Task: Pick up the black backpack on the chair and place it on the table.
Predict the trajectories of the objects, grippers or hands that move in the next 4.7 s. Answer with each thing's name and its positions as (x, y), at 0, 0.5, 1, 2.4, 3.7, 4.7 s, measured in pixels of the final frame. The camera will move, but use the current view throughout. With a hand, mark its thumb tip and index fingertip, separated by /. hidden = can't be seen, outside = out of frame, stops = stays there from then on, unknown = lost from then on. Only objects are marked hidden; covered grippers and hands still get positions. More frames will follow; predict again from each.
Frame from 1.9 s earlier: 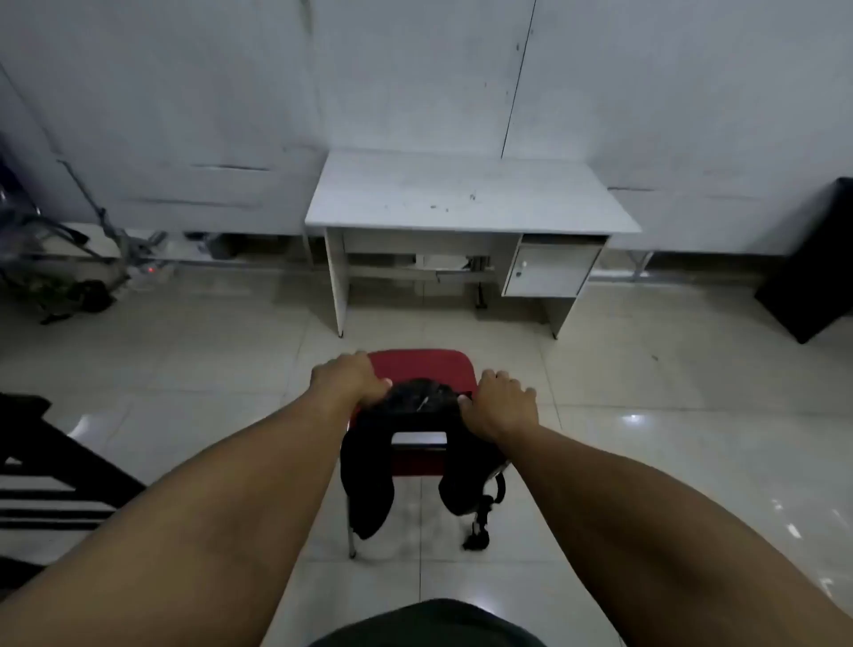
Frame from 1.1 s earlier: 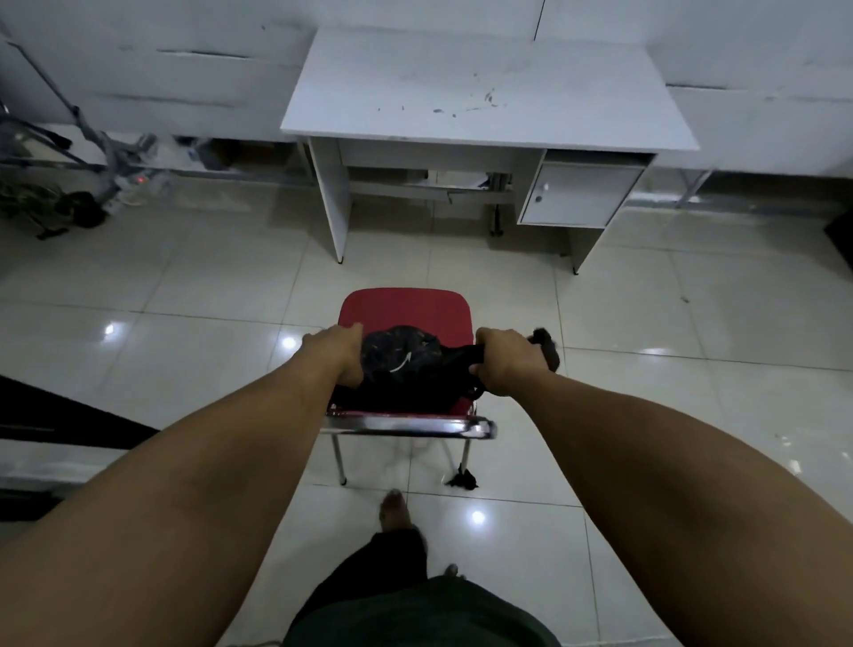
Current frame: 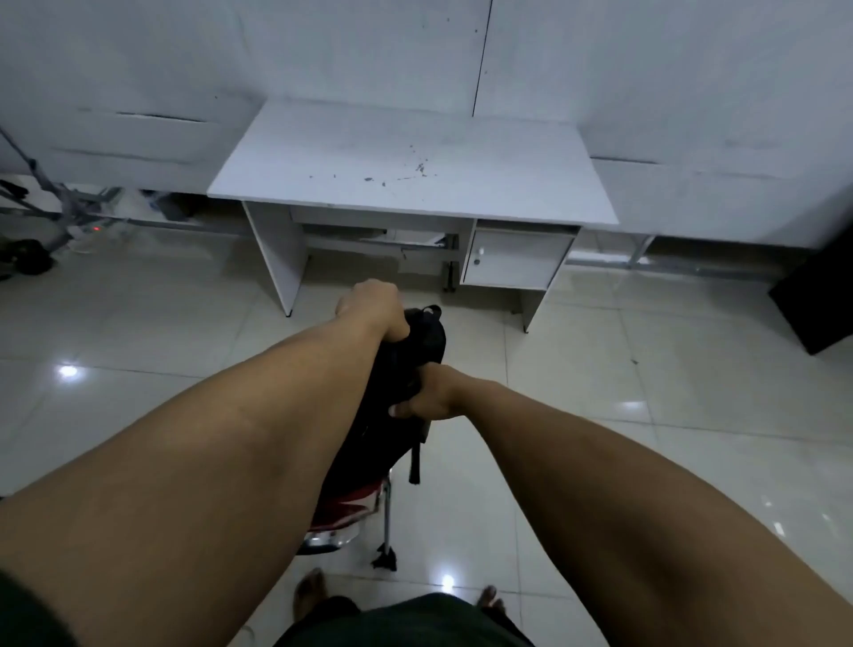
black backpack: (386, 400) (548, 383) (558, 289) (554, 88) (517, 110) (533, 85)
left hand: (394, 330)/(387, 324) (559, 258)/(547, 258) (536, 221)/(520, 191) outside (522, 19)/(502, 7) (542, 4)/outside
right hand: (392, 411)/(398, 386) (536, 337)/(573, 318) (620, 236)/(626, 219) outside (555, 22)/(570, 16) (570, 18)/(572, 6)

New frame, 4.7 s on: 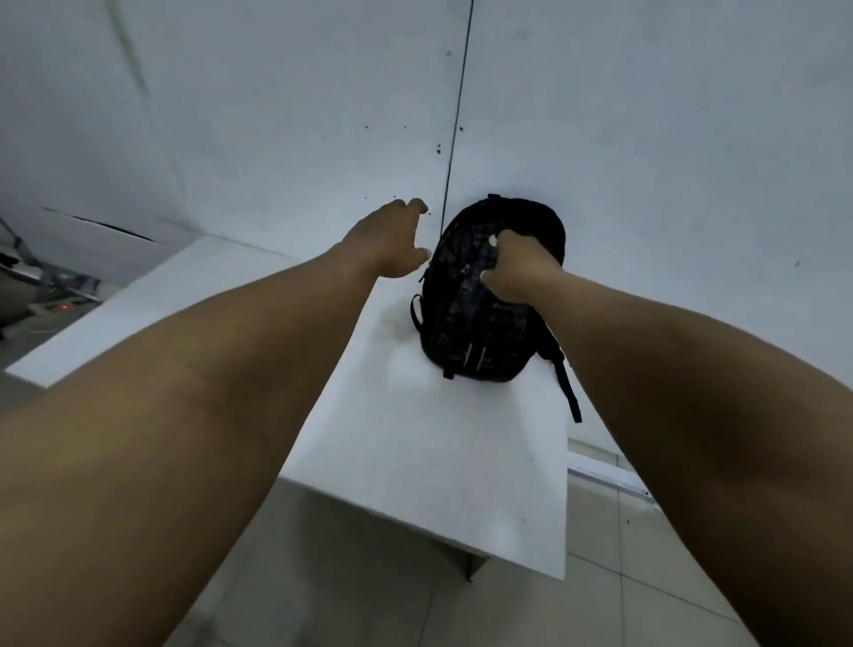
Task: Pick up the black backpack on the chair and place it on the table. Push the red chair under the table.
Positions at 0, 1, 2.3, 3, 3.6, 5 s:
left hand: (429, 251)/(421, 204) (24, 420)/(42, 346) unknown
right hand: (482, 274)/(499, 249) (162, 488)/(211, 470) outside outside outside outside

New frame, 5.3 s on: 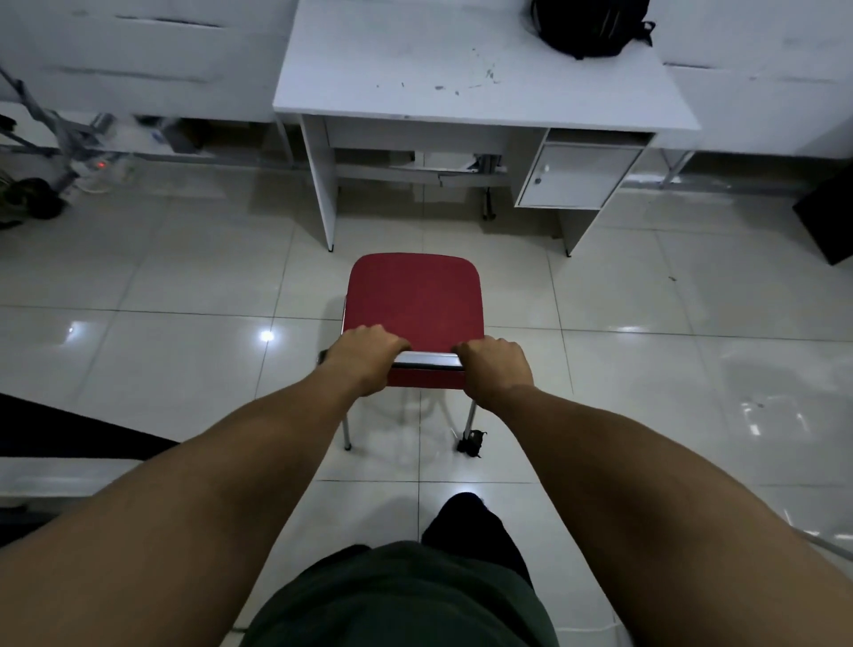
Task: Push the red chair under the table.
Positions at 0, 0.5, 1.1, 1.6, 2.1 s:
red chair: (413, 327) (421, 270) (420, 212) (417, 178) (422, 163)
left hand: (383, 370)/(409, 350) (407, 281)/(429, 268) (404, 199)/(426, 186) (394, 143)/(418, 136) (411, 115)/(428, 109)
right hand: (474, 370)/(457, 359) (484, 277)/(467, 272) (473, 197)/(461, 194) (457, 145)/(445, 142) (465, 113)/(455, 109)

